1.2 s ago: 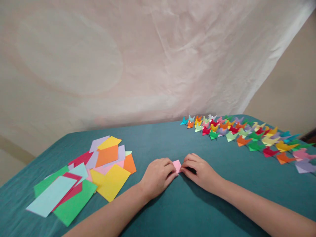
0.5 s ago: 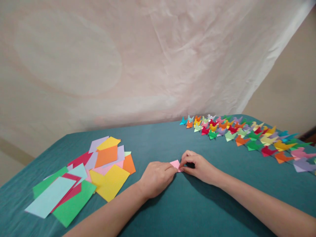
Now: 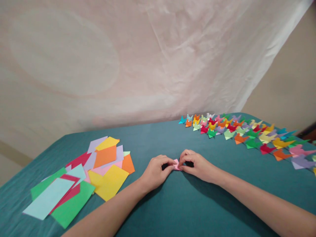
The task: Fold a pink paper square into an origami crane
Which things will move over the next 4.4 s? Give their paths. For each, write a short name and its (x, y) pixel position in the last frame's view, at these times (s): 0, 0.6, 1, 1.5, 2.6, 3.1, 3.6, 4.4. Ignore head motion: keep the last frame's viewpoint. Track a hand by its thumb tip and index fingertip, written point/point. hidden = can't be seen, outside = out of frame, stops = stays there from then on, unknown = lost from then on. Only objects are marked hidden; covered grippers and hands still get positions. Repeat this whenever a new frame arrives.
left hand: (176, 167)/(178, 167) (175, 165)/(179, 166) (175, 166)/(178, 166) (176, 172)/(179, 169) (177, 174)/(179, 171) (174, 170)/(175, 172) (175, 168)/(175, 171) (175, 167)/(173, 169)
right hand: (180, 168)/(179, 169) (184, 168)/(178, 172) (190, 172)/(176, 170) (188, 174)/(176, 172) (182, 166)/(178, 170) (181, 167)/(179, 170) stops

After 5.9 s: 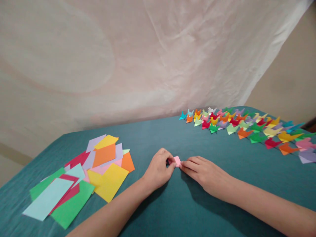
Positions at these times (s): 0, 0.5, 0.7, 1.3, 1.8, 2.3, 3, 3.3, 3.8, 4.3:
left hand: (173, 163)/(175, 164) (173, 164)/(177, 166) (176, 174)/(181, 163) (185, 186)/(180, 167) (183, 186)/(180, 166) (180, 183)/(176, 166) (175, 179)/(172, 167) (175, 177)/(172, 166) (175, 177)/(172, 166) (174, 171)/(175, 170)
right hand: (190, 175)/(180, 171) (189, 174)/(180, 171) (188, 175)/(181, 172) (189, 176)/(181, 171) (190, 175)/(180, 170) (189, 175)/(181, 170) (187, 175)/(176, 168) (188, 175)/(179, 169) (191, 170)/(183, 172) (179, 156)/(172, 155)

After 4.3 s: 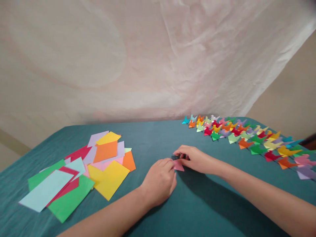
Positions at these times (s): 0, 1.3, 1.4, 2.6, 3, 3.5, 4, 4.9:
left hand: (176, 174)/(176, 172) (178, 173)/(181, 173) (177, 172)/(179, 173) (177, 168)/(178, 165) (176, 172)/(179, 168) (191, 199)/(181, 169) (190, 197)/(181, 168) (189, 196)/(181, 167)
right hand: (181, 160)/(174, 157) (187, 172)/(182, 174) (186, 171)/(181, 173) (184, 166)/(184, 171) (183, 166)/(184, 170) (183, 166)/(184, 170) (183, 166)/(184, 170) (191, 175)/(181, 168)

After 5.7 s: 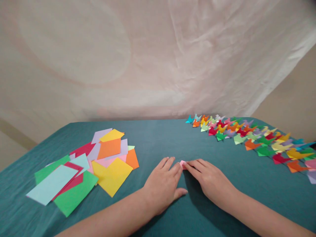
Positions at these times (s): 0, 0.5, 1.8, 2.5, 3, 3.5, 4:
left hand: (189, 193)/(184, 167) (189, 192)/(185, 167) (174, 174)/(173, 172) (172, 178)/(177, 174) (175, 176)/(182, 166) (174, 177)/(178, 170) (174, 175)/(175, 176)
right hand: (197, 173)/(184, 165) (197, 175)/(184, 166) (194, 175)/(184, 167) (194, 175)/(185, 168) (193, 176)/(183, 167) (190, 170)/(182, 164) (191, 163)/(183, 164)

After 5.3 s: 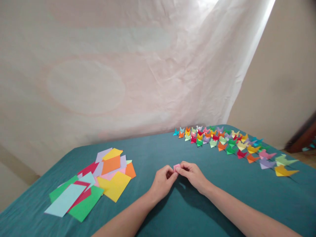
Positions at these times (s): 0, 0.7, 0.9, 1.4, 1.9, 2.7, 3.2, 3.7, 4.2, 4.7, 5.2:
folded pink origami paper: (177, 169) (177, 166) (177, 167) (175, 167) (176, 170) (174, 168) (172, 173) (174, 170) stops
left hand: (178, 173)/(175, 177) (178, 174)/(175, 180) (179, 175)/(177, 180) (177, 173)/(176, 179) (174, 169)/(173, 172) (172, 166)/(171, 169) (171, 164)/(172, 169) (172, 167)/(173, 169) (172, 168)/(170, 164) (171, 169)/(173, 170) (171, 173)/(176, 171)
right hand: (177, 168)/(179, 175) (179, 167)/(178, 172) (179, 167)/(180, 173) (179, 165)/(177, 165) (179, 166)/(176, 168) (176, 170)/(175, 170) (175, 172)/(176, 177) (177, 168)/(177, 174) (178, 166)/(178, 168) (178, 171)/(177, 173) (179, 175)/(176, 171)

